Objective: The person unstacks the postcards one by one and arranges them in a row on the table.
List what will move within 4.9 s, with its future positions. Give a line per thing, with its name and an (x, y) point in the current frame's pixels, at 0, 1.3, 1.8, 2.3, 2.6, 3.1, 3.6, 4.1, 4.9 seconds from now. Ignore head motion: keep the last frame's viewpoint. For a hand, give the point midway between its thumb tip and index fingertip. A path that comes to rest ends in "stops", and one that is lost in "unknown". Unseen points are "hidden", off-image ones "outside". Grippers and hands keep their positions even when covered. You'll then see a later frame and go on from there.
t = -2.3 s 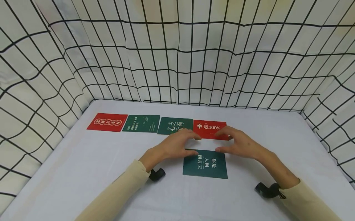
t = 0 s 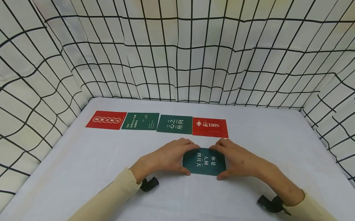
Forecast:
teal postcard reading 你是人间四月天: (205, 161) (205, 160) (205, 156) (207, 150) (210, 147) (212, 143) (215, 140) (216, 136) (220, 130)
left hand: (188, 161) (190, 161) (189, 156) (190, 153) (191, 149) (193, 145) (195, 142) (197, 139) (201, 135)
right hand: (206, 164) (206, 161) (207, 159) (210, 155) (212, 152) (213, 147) (221, 132) (226, 129) (230, 126)

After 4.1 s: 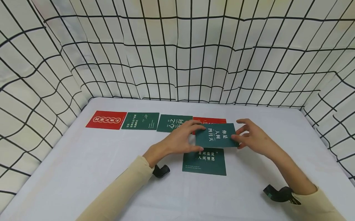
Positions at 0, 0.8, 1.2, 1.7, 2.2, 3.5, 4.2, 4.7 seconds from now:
teal postcard reading 你是人间四月天: (216, 136) (220, 129) (222, 127) (224, 124) (228, 121) (233, 120) (235, 120) (236, 120)
left hand: (197, 139) (201, 134) (202, 133) (202, 127) (201, 124) (208, 123) (209, 122) (211, 122)
right hand: (226, 129) (230, 126) (231, 124) (234, 121) (238, 120) (243, 119) (244, 119) (246, 118)

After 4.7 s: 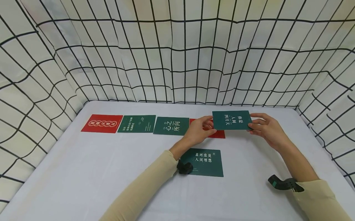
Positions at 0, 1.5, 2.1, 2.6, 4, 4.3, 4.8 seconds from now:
teal postcard reading 你是人间四月天: (232, 120) (239, 123) (241, 125) (242, 126) (243, 129) stops
left hand: (207, 123) (215, 125) (218, 126) (219, 128) (222, 130) (223, 135) (214, 140)
right hand: (242, 118) (248, 122) (249, 123) (250, 125) (249, 123) (247, 122) (240, 124)

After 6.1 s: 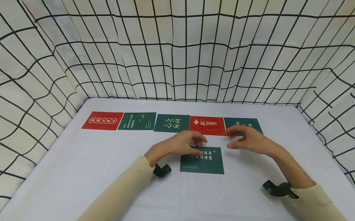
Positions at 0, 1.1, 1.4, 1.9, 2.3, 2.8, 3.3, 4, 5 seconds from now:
green postcard reading 星河滚烫 人间理想: (202, 160) (202, 160) (202, 160) (202, 160) (202, 159) (202, 159) (203, 160) (211, 150) (215, 138)
left hand: (197, 148) (187, 155) (187, 156) (187, 157) (187, 157) (188, 157) (188, 157) (193, 142) (194, 131)
right hand: (219, 139) (210, 150) (208, 153) (205, 158) (205, 159) (206, 160) (208, 156) (218, 142) (223, 129)

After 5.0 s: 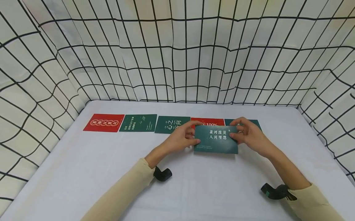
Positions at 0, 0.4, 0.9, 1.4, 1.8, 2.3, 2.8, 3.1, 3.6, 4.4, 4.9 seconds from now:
green postcard reading 星河滚烫 人间理想: (216, 139) (220, 133) (221, 125) (225, 123) (229, 120) (233, 119) (237, 117) (241, 114) (252, 112) (260, 111) (264, 112)
left hand: (194, 133) (197, 128) (199, 122) (202, 119) (205, 118) (209, 116) (212, 116) (214, 116) (226, 119) (235, 121) (240, 121)
right hand: (223, 130) (226, 125) (233, 119) (235, 120) (237, 117) (241, 116) (243, 115) (249, 113) (259, 110) (266, 110) (269, 110)

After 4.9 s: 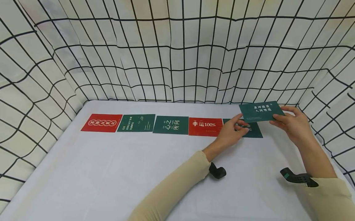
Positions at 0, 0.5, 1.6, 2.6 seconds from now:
green postcard reading 星河滚烫 人间理想: (262, 112) (266, 114) (276, 120) (279, 127)
left hand: (238, 121) (244, 122) (254, 128) (257, 133)
right hand: (267, 110) (271, 111) (286, 120) (290, 128)

